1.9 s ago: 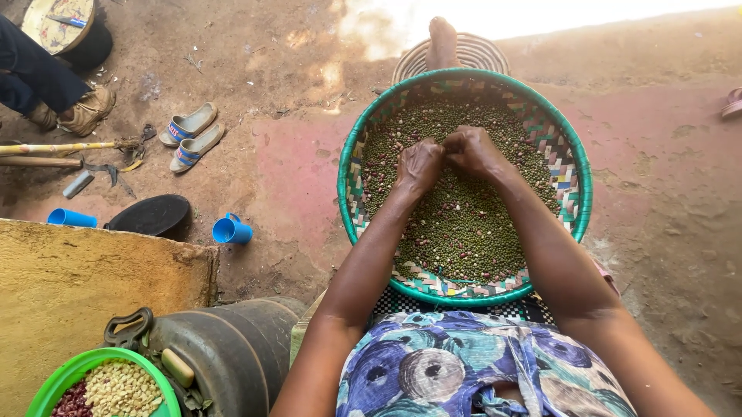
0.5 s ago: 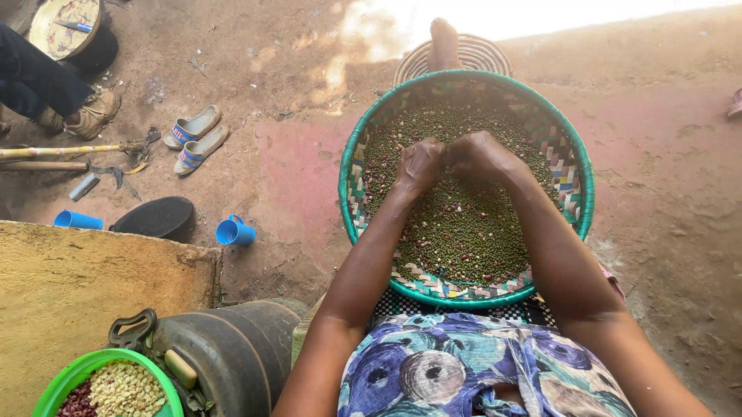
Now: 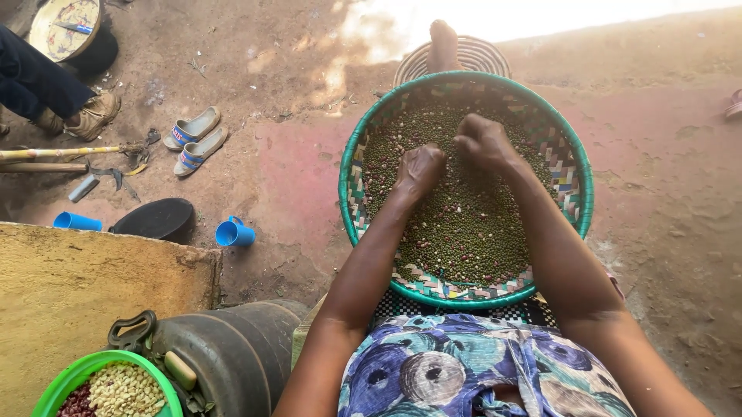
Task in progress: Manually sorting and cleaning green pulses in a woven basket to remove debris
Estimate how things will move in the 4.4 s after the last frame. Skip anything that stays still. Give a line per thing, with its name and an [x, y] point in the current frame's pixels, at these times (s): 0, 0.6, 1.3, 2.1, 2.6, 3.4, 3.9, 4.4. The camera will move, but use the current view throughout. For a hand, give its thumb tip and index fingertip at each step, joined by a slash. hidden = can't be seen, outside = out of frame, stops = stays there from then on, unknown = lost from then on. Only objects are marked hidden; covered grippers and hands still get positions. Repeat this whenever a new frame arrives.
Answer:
handful of reddish and pale beans: hidden hidden hidden [422, 152] [394, 137] stops
left hand: [438, 162]/[436, 166] [419, 140]/[430, 137] [408, 125]/[408, 121] [414, 129]/[429, 134] [378, 116]/[394, 110] [375, 113]/[386, 103] stops
right hand: [457, 146]/[455, 140] [439, 144]/[436, 136] [438, 152]/[438, 143] [442, 126]/[432, 113] [418, 138]/[412, 132] [407, 156]/[399, 152] [424, 138]/[416, 136] [414, 156]/[412, 152]

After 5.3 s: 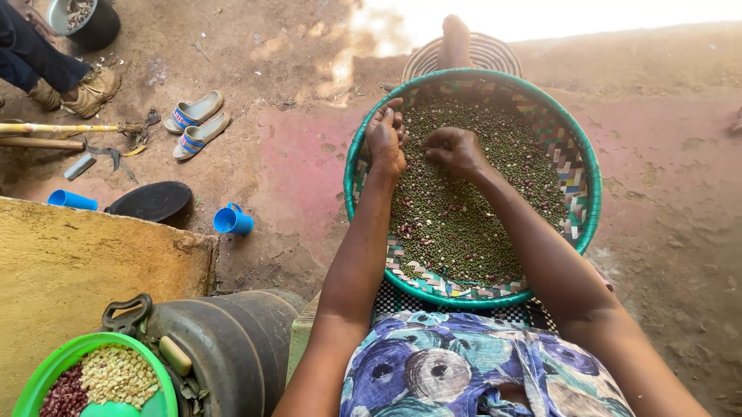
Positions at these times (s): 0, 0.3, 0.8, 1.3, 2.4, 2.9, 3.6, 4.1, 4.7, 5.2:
handful of reddish and pale beans: [400, 134] [402, 136] [401, 134] [422, 139] [415, 131] [409, 128] [395, 130] [396, 129] [399, 129] [428, 143]
left hand: [388, 108]/[401, 99] [390, 110]/[402, 100] [390, 109]/[402, 100] [411, 107]/[430, 118] [400, 103]/[419, 111] [384, 96]/[405, 115] [373, 95]/[396, 100] [375, 98]/[398, 100] [383, 97]/[405, 103] [421, 106]/[436, 123]
right hand: [425, 156]/[424, 146] [423, 163]/[422, 155] [425, 159]/[426, 147] [468, 117]/[462, 108] [428, 158]/[425, 154] [412, 180]/[408, 164] [432, 153]/[428, 148] [423, 149]/[422, 146] [426, 142]/[426, 139] [435, 122]/[432, 122]

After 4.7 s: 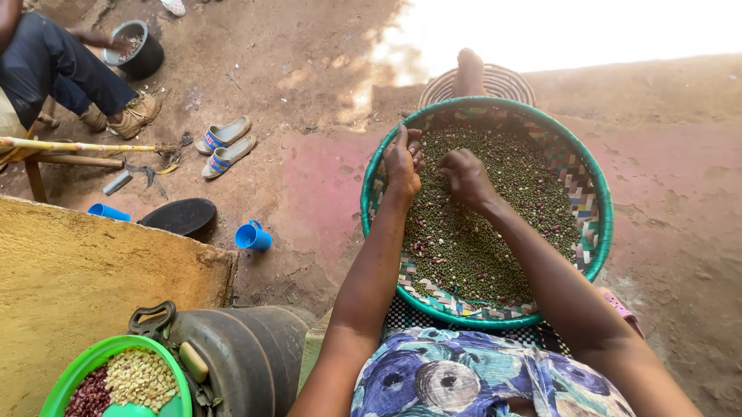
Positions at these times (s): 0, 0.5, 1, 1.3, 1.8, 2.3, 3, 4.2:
handful of reddish and pale beans: [415, 155] [443, 168] [415, 159] [416, 160] [424, 158] [420, 154] [411, 155] [412, 158]
left hand: [401, 126]/[421, 131] [437, 134]/[451, 150] [403, 132]/[418, 133] [402, 132]/[417, 133] [414, 128]/[428, 132] [408, 124]/[425, 139] [397, 125]/[411, 138] [397, 127]/[410, 139]
right hand: [441, 167]/[441, 165] [450, 149]/[447, 149] [442, 182]/[442, 178] [422, 204]/[426, 197] [444, 207]/[444, 200] [443, 196]/[440, 178] [478, 157]/[473, 156] [449, 213]/[443, 208]

